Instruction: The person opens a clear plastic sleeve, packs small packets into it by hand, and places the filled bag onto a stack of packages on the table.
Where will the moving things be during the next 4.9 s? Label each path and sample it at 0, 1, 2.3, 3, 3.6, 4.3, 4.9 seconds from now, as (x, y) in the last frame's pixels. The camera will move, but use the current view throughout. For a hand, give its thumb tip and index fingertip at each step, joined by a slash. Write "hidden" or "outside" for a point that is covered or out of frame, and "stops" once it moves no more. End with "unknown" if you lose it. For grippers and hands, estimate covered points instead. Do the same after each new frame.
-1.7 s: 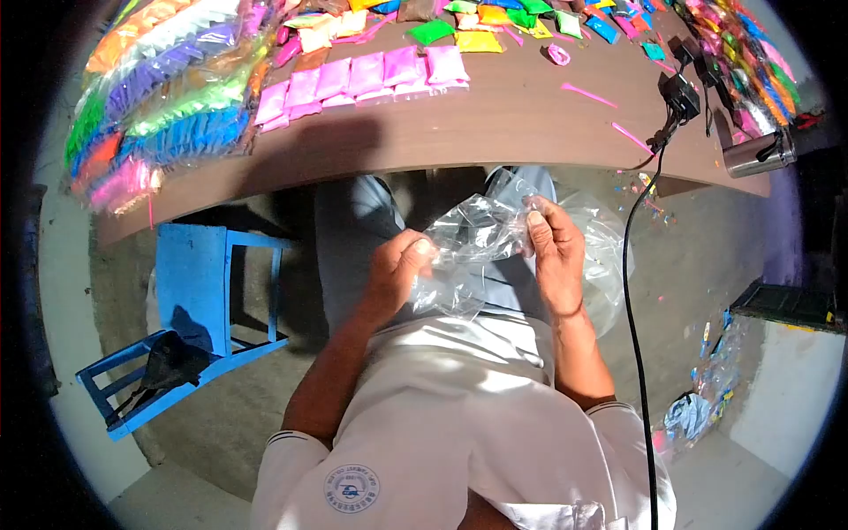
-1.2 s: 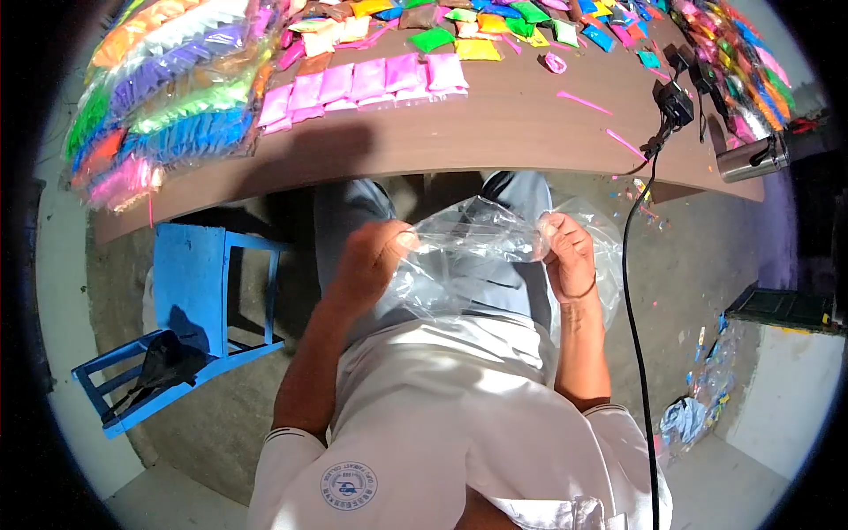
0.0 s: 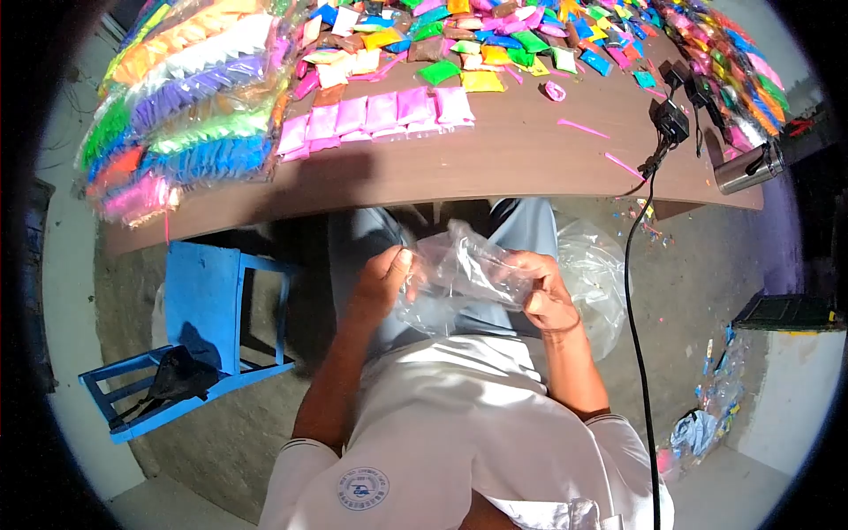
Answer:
clear plastic sleeve: (464, 276) (462, 276) (469, 246) (479, 281) (472, 249) (468, 277) (487, 281)
left hand: (408, 254)/(418, 272) (414, 259)/(424, 277) (416, 264)/(431, 291) (409, 246)/(431, 253) (385, 237)/(406, 253) (416, 250)/(434, 272) (418, 261)/(434, 285)
right hand: (531, 308)/(496, 268) (514, 274)/(500, 289) (519, 222)/(535, 231) (533, 267)/(536, 264) (555, 261)/(549, 275) (483, 264)/(484, 239) (502, 221)/(502, 220)

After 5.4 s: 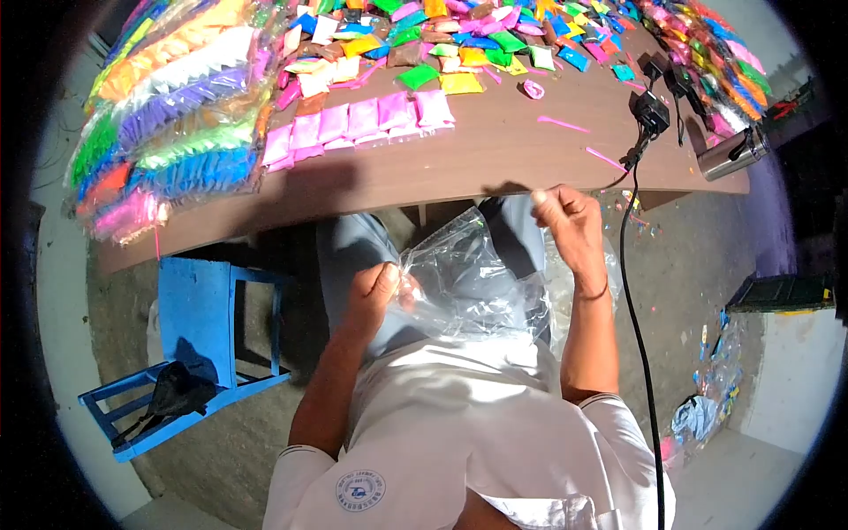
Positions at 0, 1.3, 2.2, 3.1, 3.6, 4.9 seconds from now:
clear plastic sleeve: (466, 278) (465, 280) (460, 277) (478, 277) (495, 265) (449, 163)
left hand: (394, 266)/(410, 288) (390, 271)/(407, 297) (385, 268)/(400, 291) (442, 264)/(442, 272) (426, 248)/(436, 264) (377, 140)/(380, 154)
right hand: (533, 198)/(536, 208) (547, 174)/(543, 170) (519, 188)/(513, 187) (474, 224)/(474, 217) (438, 329)/(439, 286) (387, 216)/(380, 187)

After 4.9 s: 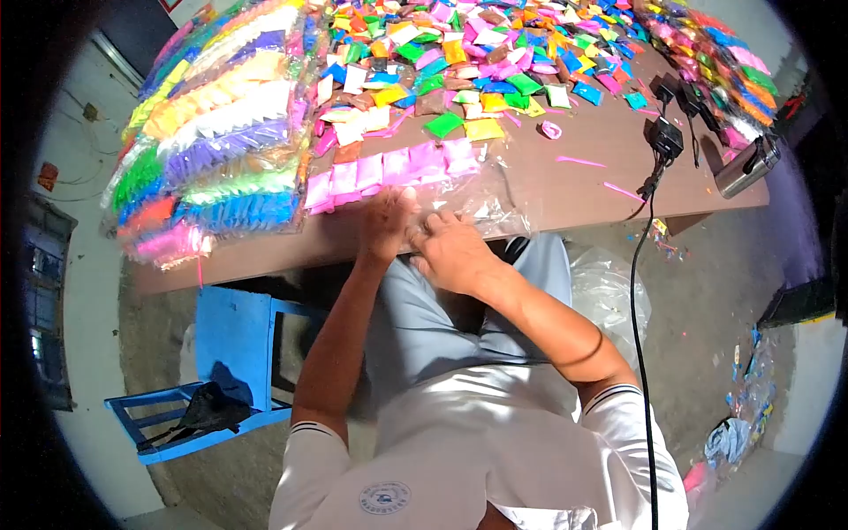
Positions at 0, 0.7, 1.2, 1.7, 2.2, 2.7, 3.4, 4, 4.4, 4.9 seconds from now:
clear plastic sleeve: (474, 208) (467, 207) (469, 207) (461, 216) (479, 204) (464, 218) (468, 206) (467, 213) (457, 216) (464, 208)
small stack of pink packets: (460, 158) (460, 158) (460, 158) (460, 158) (460, 158) (460, 158) (460, 158) (460, 158) (450, 158) (469, 123)
left hand: (409, 190)/(413, 202) (389, 200)/(401, 208) (398, 200)/(405, 198) stops
right hand: (420, 258)/(414, 231) (423, 240)/(416, 225) (425, 233)/(425, 221) (512, 231)/(507, 193) (436, 233)/(424, 220) (485, 212)/(485, 205) (445, 229)/(443, 214) (471, 144)/(458, 129) (467, 157)/(443, 140) (473, 128)/(473, 115)

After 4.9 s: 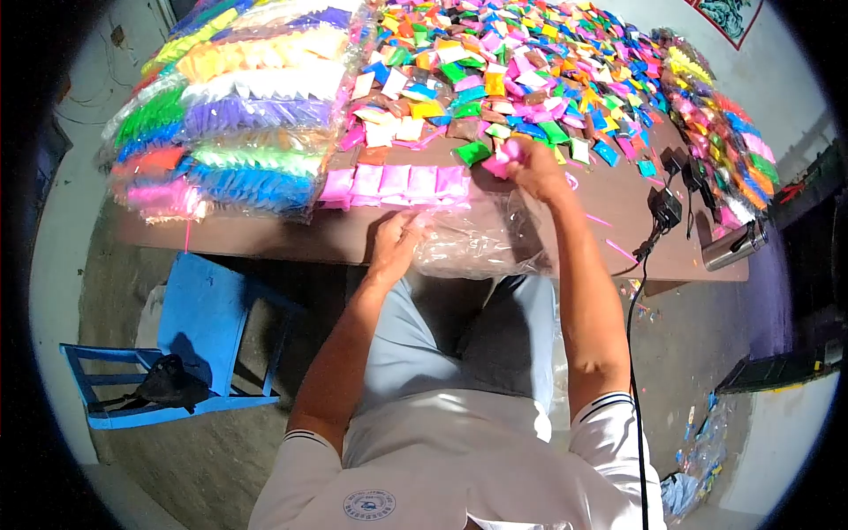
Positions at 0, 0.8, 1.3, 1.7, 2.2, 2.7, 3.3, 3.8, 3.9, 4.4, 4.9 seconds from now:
clear plastic sleeve: (482, 238) (483, 226) (483, 226) (487, 228) (484, 234) (485, 232) (484, 231) (485, 232) (484, 231) (469, 240) (463, 242)
small stack of pink packets: (502, 159) (461, 224) (457, 225) (444, 235) (426, 244) (430, 240) (427, 242) stops
left hand: (422, 219)/(428, 219) (412, 207)/(422, 212) (412, 210)/(423, 216) (411, 208)/(425, 215) (410, 210)/(423, 217) (408, 207)/(421, 217) (407, 209)/(421, 218) (419, 214)/(425, 217) (425, 218)/(426, 214) (431, 227)/(429, 218) (430, 227)/(426, 219)
right hand: (506, 164)/(508, 152) (470, 232)/(473, 219) (466, 235)/(470, 215) (451, 239)/(466, 226) (430, 238)/(440, 247) (433, 243)/(451, 241) (436, 242)/(441, 242) (427, 239)/(446, 244) (425, 240)/(444, 245) (472, 211)/(478, 219) (449, 186)/(446, 158)

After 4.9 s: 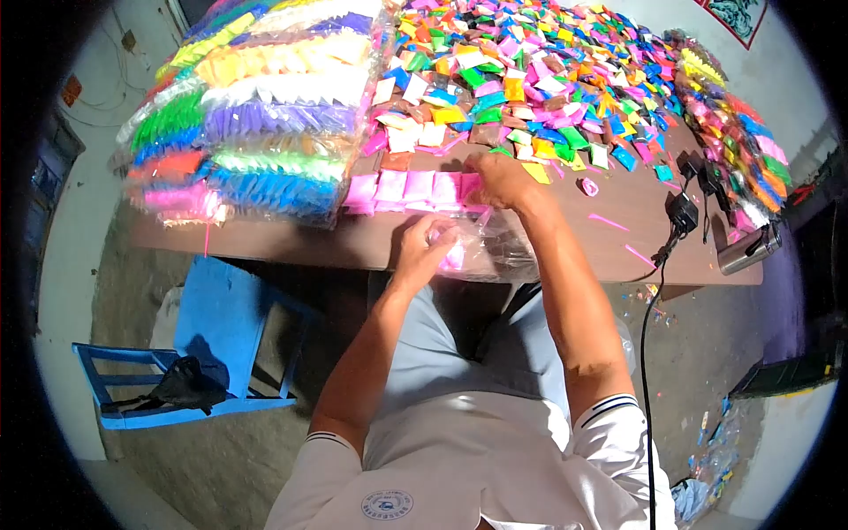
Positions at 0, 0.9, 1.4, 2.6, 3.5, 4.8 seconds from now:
clear plastic sleeve: (488, 248) (485, 251) (498, 244) (505, 233) (506, 237) (478, 249)
small stack of pink packets: (472, 191) (472, 194) (560, 189) (482, 246) (477, 251) (475, 256)
right hand: (474, 193)/(470, 164) (481, 212)/(474, 184) (567, 204)/(547, 160) (478, 243)/(501, 238) (484, 255)/(503, 239) (458, 209)/(446, 169)

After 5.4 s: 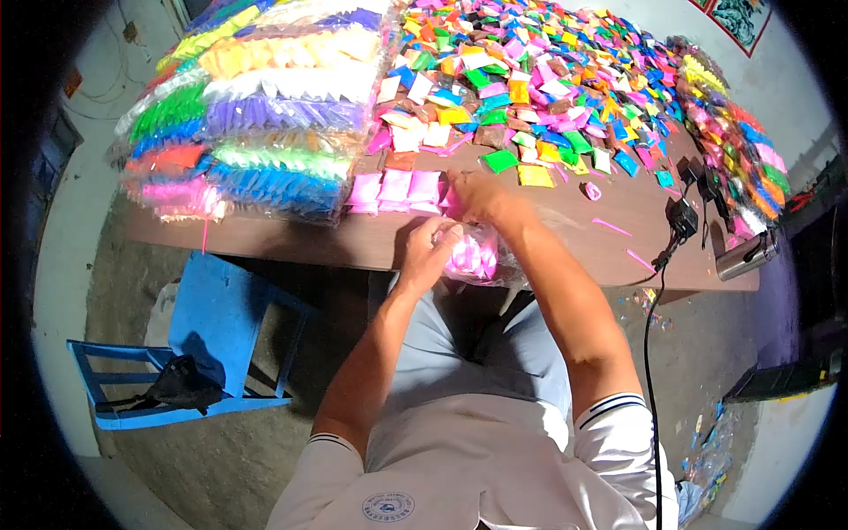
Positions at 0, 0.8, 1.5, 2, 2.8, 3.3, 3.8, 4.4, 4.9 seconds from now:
small stack of pink packets: (450, 197) (531, 247) (510, 255) (509, 257) (488, 264) (510, 256) stops
small stack of pink packets: (424, 191) (424, 191) (424, 191) (424, 191) (415, 194) (527, 157) (539, 251) (532, 255) (534, 257)
right hand: (459, 219)/(452, 181) (531, 241)/(530, 245) (517, 241)/(525, 249) (527, 203)/(541, 220) (427, 211)/(428, 177) (515, 177)/(529, 144) (540, 247)/(555, 243) (544, 248)/(551, 252) (606, 167)/(591, 168)

